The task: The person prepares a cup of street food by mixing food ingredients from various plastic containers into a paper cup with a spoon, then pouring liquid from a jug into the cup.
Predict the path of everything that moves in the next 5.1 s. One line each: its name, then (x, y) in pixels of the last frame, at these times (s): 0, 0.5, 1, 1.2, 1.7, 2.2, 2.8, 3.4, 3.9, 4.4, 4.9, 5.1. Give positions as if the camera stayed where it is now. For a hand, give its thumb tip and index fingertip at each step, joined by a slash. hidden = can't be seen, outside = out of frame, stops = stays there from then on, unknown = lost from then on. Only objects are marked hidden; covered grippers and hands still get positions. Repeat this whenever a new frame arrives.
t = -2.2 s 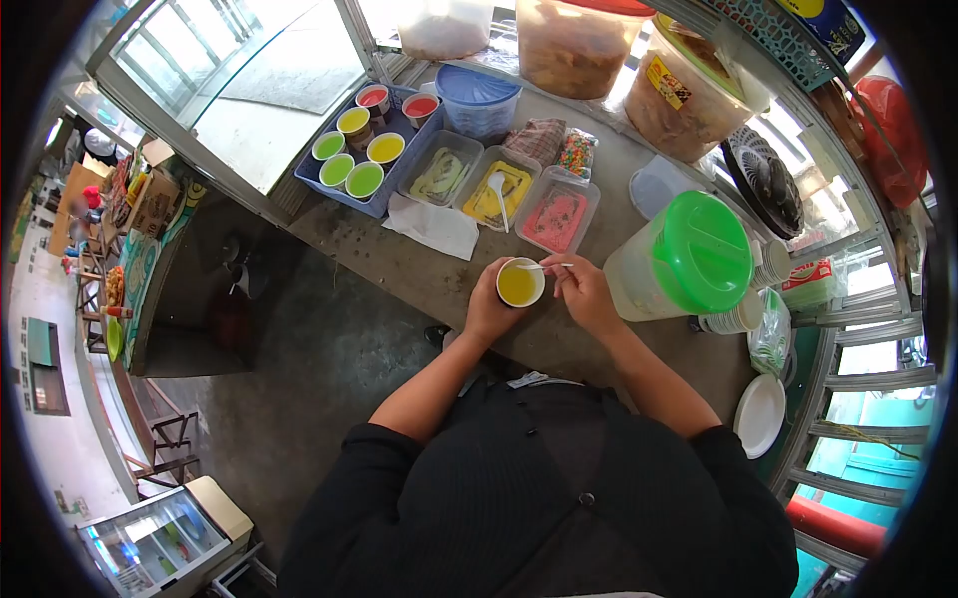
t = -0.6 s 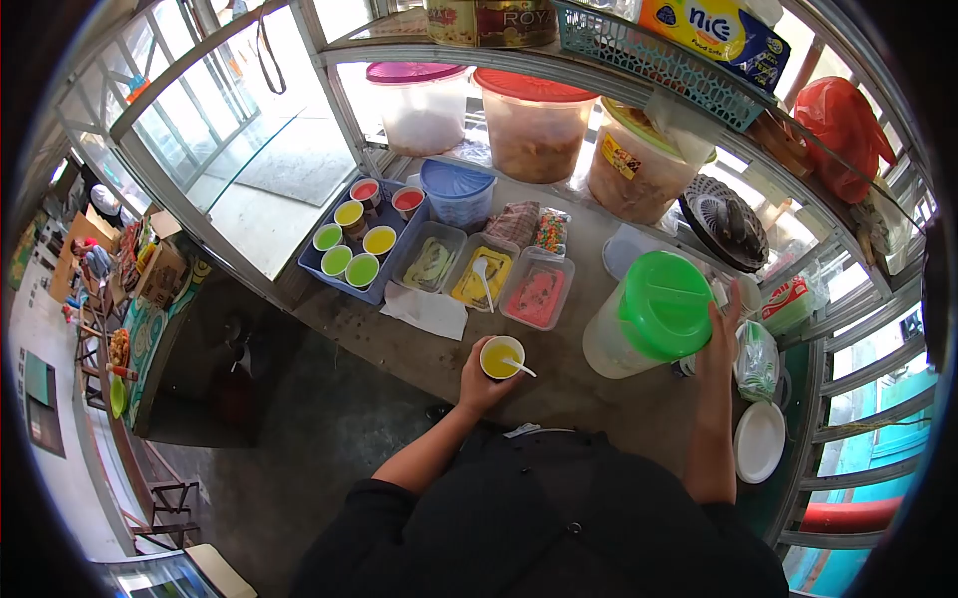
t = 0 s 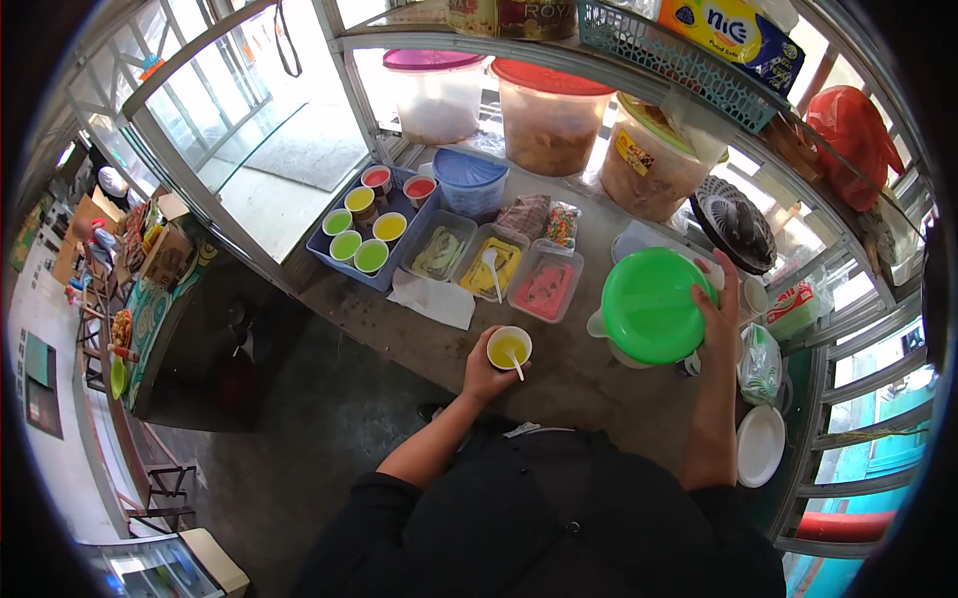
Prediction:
paper cup of yellow liquid: (509, 348) (511, 350) (511, 353) (511, 353) (511, 353) (509, 353) (507, 353) (512, 353) (508, 353) (502, 351) (457, 354) (438, 352)
white plastic spoon: (516, 365) (515, 368) (515, 373) (516, 372) (516, 373) (515, 373) (515, 372) (515, 373) (513, 374) (506, 370) (466, 372) (447, 373)
plastic jug with green lid: (654, 308) (604, 311) (594, 317) (592, 319) (590, 322) (588, 323) (584, 326) (602, 322) (663, 301) (653, 296) stops
right hand: (695, 286)/(715, 251) (628, 296)/(640, 268) (608, 306)/(617, 282) (595, 309)/(604, 287) (582, 314)/(590, 291) (575, 316)/(584, 292) (566, 323)/(572, 299) (630, 315)/(648, 291) (724, 278)/(734, 258) (722, 280)/(727, 269) (685, 346)/(693, 340) (605, 373)/(607, 366)

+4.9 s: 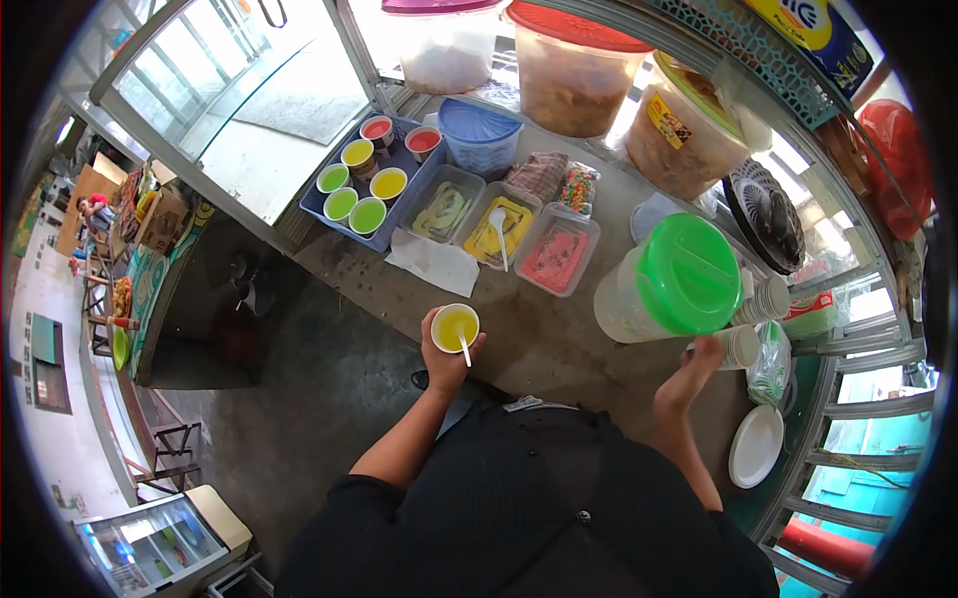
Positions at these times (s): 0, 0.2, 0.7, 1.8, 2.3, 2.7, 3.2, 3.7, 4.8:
paper cup of yellow liquid: (455, 329) (435, 326) (364, 338) (366, 329) (350, 324) (356, 322) (340, 317) (345, 316) (487, 333)
white plastic spoon: (464, 348) (444, 350) (370, 362) (357, 350) (344, 345) (347, 341) (332, 336) (335, 336) (505, 328)
white paper napkin: (434, 262) (434, 262) (426, 261) (527, 322) (530, 320) (526, 322) (514, 316) (526, 322) (526, 322)
left hand: (484, 334)/(443, 308) (464, 333)/(423, 308) (391, 347)/(351, 316) (384, 349)/(366, 305) (369, 345)/(350, 302) (371, 342)/(354, 297) (357, 336)/(340, 295) (360, 336)/(344, 294) (497, 355)/(490, 308)
right hand: (700, 342)/(709, 336) (613, 362)/(616, 355) (462, 298)/(459, 291) (502, 334)/(522, 309) (499, 341)/(529, 319) (490, 327)/(510, 308) (487, 293)/(489, 286) (459, 340)/(482, 312) (512, 333)/(515, 326)

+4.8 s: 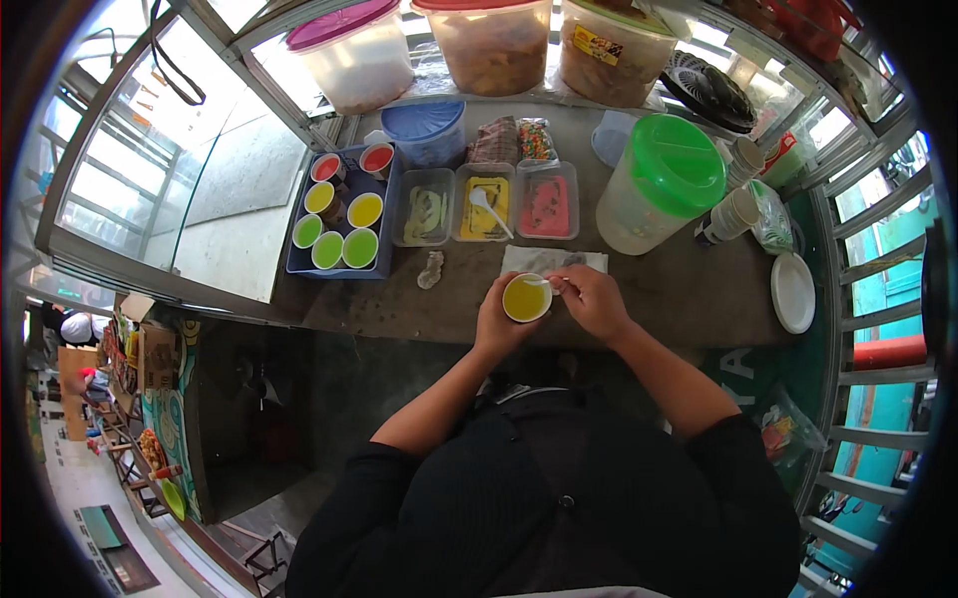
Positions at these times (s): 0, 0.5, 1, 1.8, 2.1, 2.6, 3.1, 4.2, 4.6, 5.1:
paper cup of yellow liquid: (527, 298) (551, 276) (541, 277) stops
white plastic spoon: (545, 283) (566, 264) (566, 265) (557, 265) (566, 257) (552, 277) hidden (567, 267) (564, 263) (561, 258)
left hand: (546, 313)/(518, 275) (567, 288)/(541, 255) (559, 287)/(526, 259) stops
right hand: (554, 283)/(552, 276) (576, 268)/(573, 263) (572, 262)/(572, 258) (558, 255)/(555, 254) (569, 246)/(565, 251) (557, 274)/(553, 271) (552, 275)/(550, 272) (575, 263)/(570, 259) (565, 273)/(558, 273) (567, 255)/(566, 253)

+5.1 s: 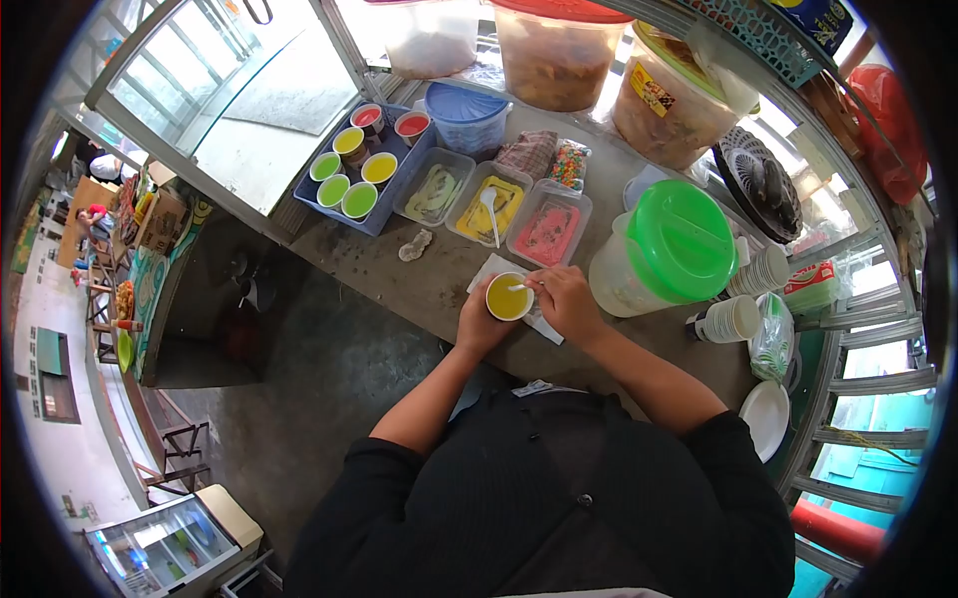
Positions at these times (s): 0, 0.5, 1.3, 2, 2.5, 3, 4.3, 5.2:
paper cup of yellow liquid: (509, 296) (494, 286) (434, 260) (438, 264) (438, 264) (439, 263) (436, 260) (441, 250)
white plastic spoon: (524, 286) (497, 296) (458, 250) (458, 270) (457, 270) (457, 272) (423, 271) (430, 251)
white plastic spoon: (491, 212) (491, 212) (494, 202) (500, 213) (500, 231) (498, 232) (490, 213) (490, 213)
left hand: (521, 310)/(500, 277) (515, 303)/(487, 263) (445, 282)/(436, 238) (440, 284)/(439, 245) (440, 283)/(438, 244) (440, 284)/(438, 245) (438, 281)/(433, 237) (450, 276)/(445, 223)
right hand: (530, 285)/(532, 282) (499, 301)/(500, 295) (497, 219)/(505, 210) (504, 232)/(511, 233) (498, 237)/(502, 242) (497, 239)/(500, 245) (425, 268)/(442, 261) (439, 263)/(432, 253)

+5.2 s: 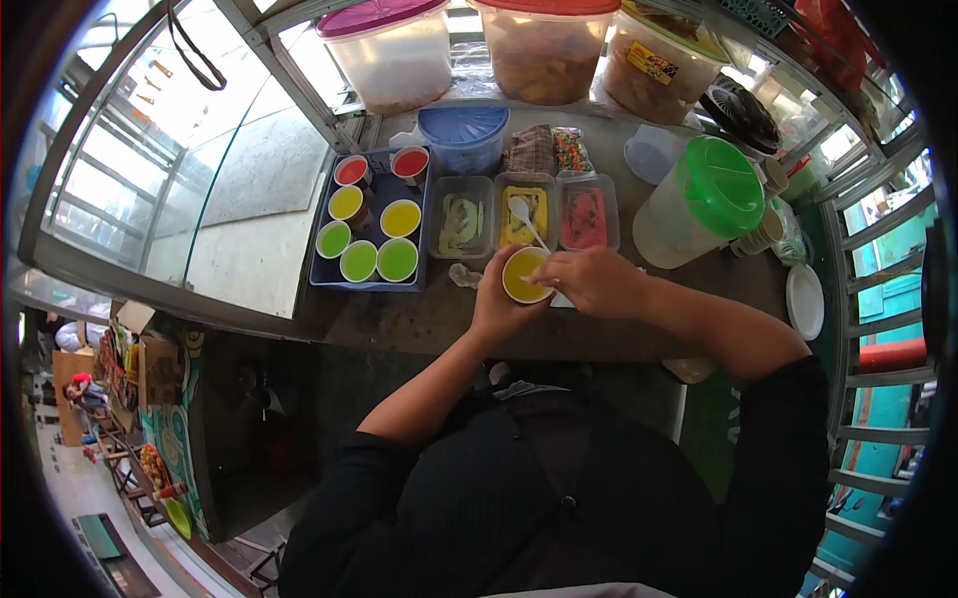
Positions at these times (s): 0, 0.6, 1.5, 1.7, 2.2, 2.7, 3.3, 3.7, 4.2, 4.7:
paper cup of yellow liquid: (528, 275) (626, 259) (692, 271) (693, 271) (677, 281) (658, 300) (633, 315) (605, 329) (588, 349) (587, 355)
white plastic spoon: (536, 280) (652, 246) (710, 272) (722, 278) (707, 273) (661, 267) (644, 291) (614, 313) (582, 332) (580, 341)
plastic jug with green lid: (699, 202) (699, 202) (699, 202) (699, 202) (699, 202) (699, 202) (693, 201) (672, 247) (650, 280) (643, 288)
left hand: (550, 296)/(520, 247) (652, 288)/(614, 228) (712, 303)/(690, 238) (714, 302)/(690, 239) (701, 306)/(671, 252) (684, 323)/(648, 270) (660, 335)/(620, 293) (633, 341)/(593, 307) (614, 355)/(575, 331) (612, 358)/(573, 336)
right hand: (552, 287)/(538, 280) (657, 243)/(646, 240) (724, 281)/(717, 273) (726, 278)/(721, 277) (705, 268)/(698, 261) (759, 173)/(761, 155) (743, 183)/(745, 149) (717, 242)/(719, 197) (676, 304)/(674, 270) (661, 320)/(659, 292)

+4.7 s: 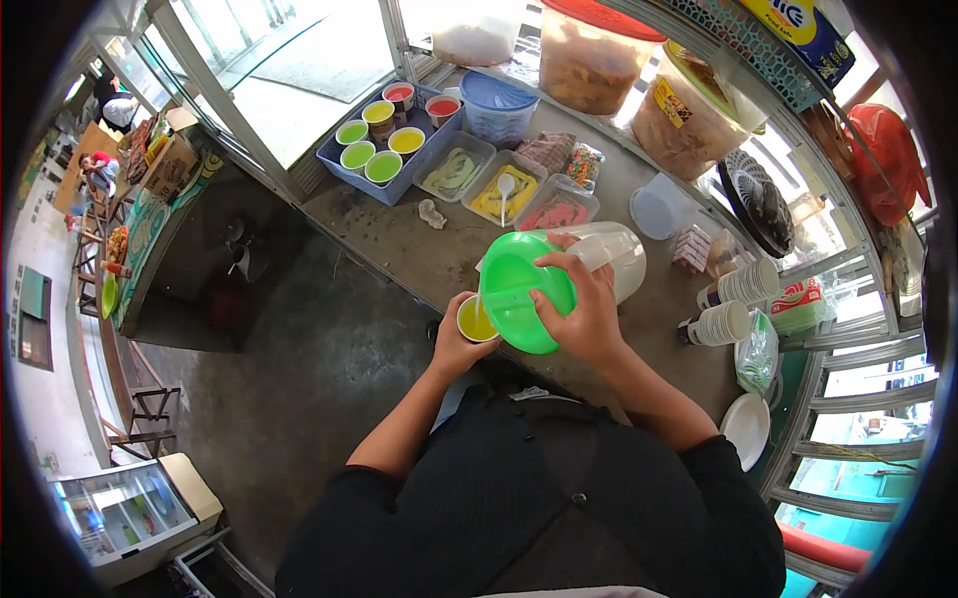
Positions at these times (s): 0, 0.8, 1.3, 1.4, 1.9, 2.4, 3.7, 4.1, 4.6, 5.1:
paper cup of yellow liquid: (479, 320) (479, 323) (502, 308) (507, 305) (541, 294) (535, 304) (529, 310) stops
white plastic spoon: (479, 303) (480, 308) (500, 289) (505, 283) (545, 269) (543, 289) (534, 292) (533, 293) (532, 292) hidden
plastic jug with green lid: (557, 284) (558, 285) (578, 278) (592, 274) (642, 259) (632, 262) (626, 269) stops
left hand: (500, 337)/(476, 296) (500, 340)/(474, 299) (526, 329)/(500, 282) (530, 327)/(505, 281) (558, 316)/(540, 272) (552, 324)/(532, 281) stops
right hand: (537, 296)/(543, 263) (536, 305)/(540, 275) (586, 284)/(600, 258) (605, 276)/(621, 253) (646, 265)/(663, 245) (624, 273)/(641, 249) (605, 283)/(620, 260) stops

